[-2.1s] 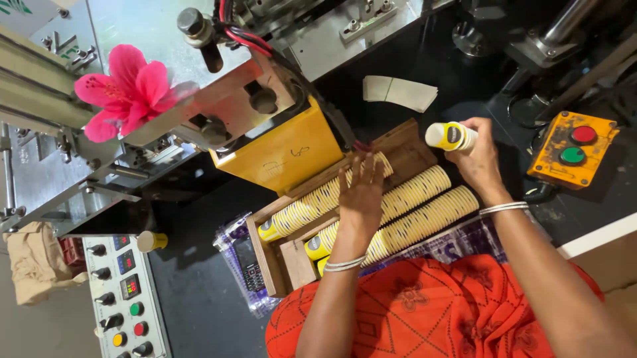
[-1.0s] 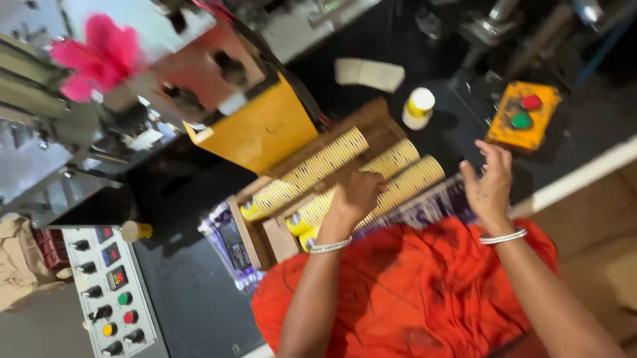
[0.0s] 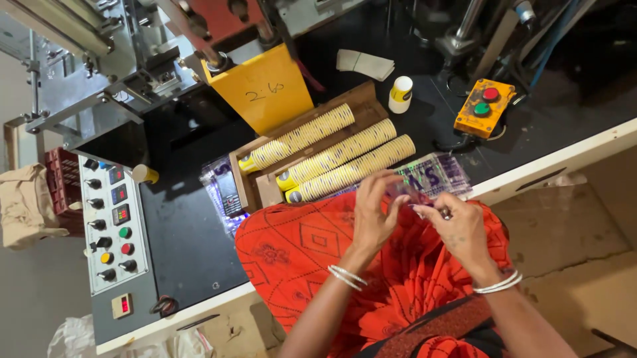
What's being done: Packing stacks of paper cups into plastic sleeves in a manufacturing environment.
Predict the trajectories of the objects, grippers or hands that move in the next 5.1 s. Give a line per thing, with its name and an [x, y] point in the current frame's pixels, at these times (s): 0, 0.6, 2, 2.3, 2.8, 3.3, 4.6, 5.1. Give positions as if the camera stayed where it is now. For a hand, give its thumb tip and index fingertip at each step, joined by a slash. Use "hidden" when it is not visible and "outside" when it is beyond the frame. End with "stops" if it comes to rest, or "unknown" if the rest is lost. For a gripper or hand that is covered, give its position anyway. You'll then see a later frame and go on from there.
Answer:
long stack of yellow paper cups: [298, 138] [298, 138] [319, 130] [352, 163] [406, 250] [427, 286] [403, 263] [398, 273]
clear plastic sleeve with purple print: [408, 199] [402, 210] [316, 175] [305, 175] [353, 209] [361, 221] [349, 167] [346, 219]
left hand: [408, 199]/[402, 187] [400, 212]/[398, 205] [285, 157]/[283, 161] [280, 157]/[278, 159] [344, 183]/[341, 182] [331, 164]/[331, 164] [325, 140]/[323, 141] [367, 179]/[368, 169]
right hand: [421, 207]/[433, 213] [410, 206]/[413, 195] [368, 129]/[361, 97] [385, 181]/[378, 169] [405, 217]/[383, 203] [437, 262]/[391, 220] [405, 221]/[384, 208] [403, 235]/[371, 220]

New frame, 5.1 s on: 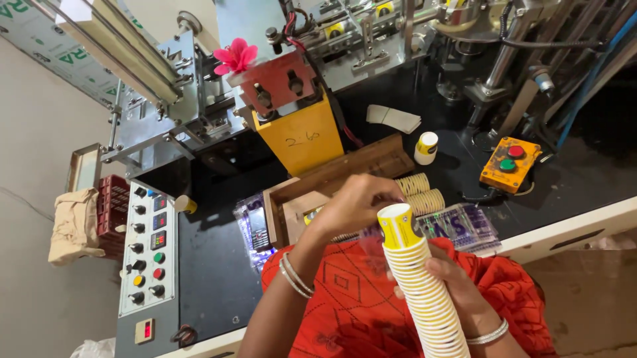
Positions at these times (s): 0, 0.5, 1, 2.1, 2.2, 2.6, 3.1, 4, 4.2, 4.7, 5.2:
long stack of yellow paper cups: [424, 288] [426, 281] [412, 293] [453, 305] [450, 329] outside [441, 284] [551, 240] [423, 257] [448, 331] [440, 317]
clear plastic sleeve with purple print: [376, 239] [414, 225] [407, 283] [453, 298] [459, 329] outside [440, 274] [551, 240] [423, 255] [448, 322] [440, 309]
left hand: [396, 205]/[398, 196] [432, 313]/[441, 307] [425, 331]/[419, 322] [439, 316]/[428, 307] [427, 352]/[421, 340] outside [409, 225]/[409, 204] [390, 199]/[406, 231] [395, 214]/[408, 244] [460, 285]/[464, 281] [438, 277]/[423, 275]
right hand: [429, 258]/[398, 245] [445, 273]/[448, 255] [469, 337]/[464, 320] [549, 310]/[523, 293] outside/[558, 332] outside [523, 275]/[495, 248] [478, 200]/[483, 192] [479, 215]/[477, 206] [473, 278]/[456, 267] [460, 292]/[460, 275]

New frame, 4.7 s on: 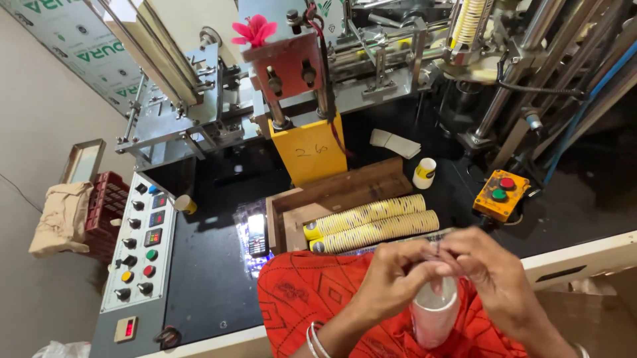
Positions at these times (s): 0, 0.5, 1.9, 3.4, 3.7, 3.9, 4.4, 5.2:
long stack of yellow paper cups: [375, 233] [375, 233] [375, 233] [375, 233] [375, 233] [374, 233] [380, 210] [335, 175]
left hand: [447, 270]/[451, 269] [427, 267]/[414, 264] [397, 283]/[407, 284] [323, 233]/[324, 232] [323, 245]/[315, 231] [331, 254]/[314, 232] [327, 244]/[329, 230] [337, 184]/[334, 173]
right hand: [459, 264]/[445, 255] [444, 286]/[446, 269] [432, 333]/[441, 309] unknown

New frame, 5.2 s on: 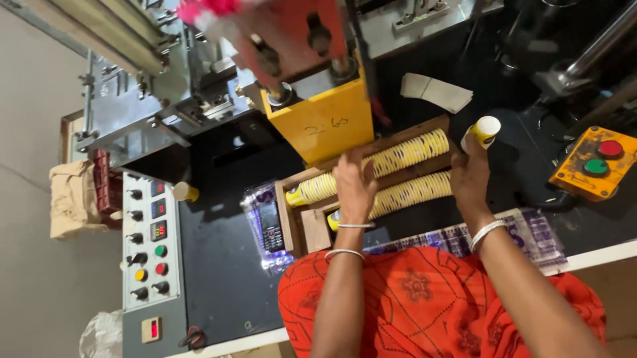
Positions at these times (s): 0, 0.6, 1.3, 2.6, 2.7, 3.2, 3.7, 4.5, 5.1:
long stack of yellow paper cups: [370, 166] [352, 174] [353, 176] [363, 197] stops
left hand: [371, 164]/[367, 150] [390, 177]/[411, 145] [394, 180]/[416, 150] unknown
right hand: [460, 151]/[467, 132] [435, 157]/[437, 147] [430, 154]/[431, 150] unknown

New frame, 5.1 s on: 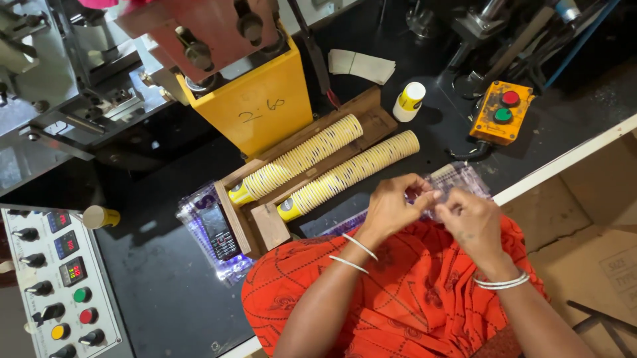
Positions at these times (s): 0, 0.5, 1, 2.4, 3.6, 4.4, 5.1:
long stack of yellow paper cups: [297, 159] [297, 159] [297, 159] [428, 248] [462, 302] [450, 289] [393, 267]
clear plastic sleeve with purple print: [435, 197] [423, 204] [399, 194] [387, 227] [414, 292] [423, 229] [389, 256]
left hand: [436, 196]/[425, 193] [409, 195]/[412, 187] [379, 174]/[375, 174] [393, 206]/[389, 202] [436, 224]/[452, 211] [444, 207]/[438, 201] [422, 332]/[421, 332]
right hand: [439, 203]/[450, 211] [431, 193]/[430, 185] [426, 184]/[423, 181] [433, 232]/[412, 197] [498, 300]/[414, 248] [471, 277]/[415, 238] [445, 271]/[439, 264]

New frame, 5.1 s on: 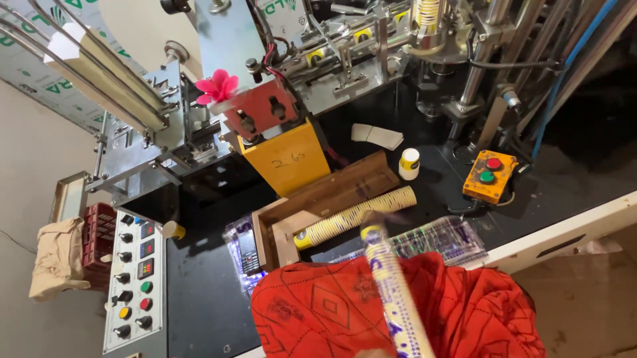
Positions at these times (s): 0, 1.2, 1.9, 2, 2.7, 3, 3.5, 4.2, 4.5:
long stack of yellow paper cups: [396, 296] [432, 306] [487, 308] [484, 289] [418, 284] [441, 335] [441, 314] [437, 299] [437, 322]
clear plastic sleeve with purple print: [393, 286] [434, 299] [481, 309] [480, 293] [417, 282] [439, 333] [439, 314] [436, 297] [437, 320]
left hand: [407, 344]/[407, 345] [385, 274]/[393, 271] [440, 348]/[440, 347] [453, 335]/[453, 338] [375, 230]/[389, 262] [464, 325]/[464, 308] [448, 298]/[445, 291] [427, 274]/[421, 267] [431, 285]/[426, 278]
right hand: [449, 314]/[446, 308] [510, 330]/[493, 299] [485, 273]/[482, 250] [503, 257]/[498, 237] [471, 231]/[455, 220] [475, 311]/[453, 289] [467, 283]/[463, 267] [422, 317]/[434, 263] [480, 288]/[472, 259]

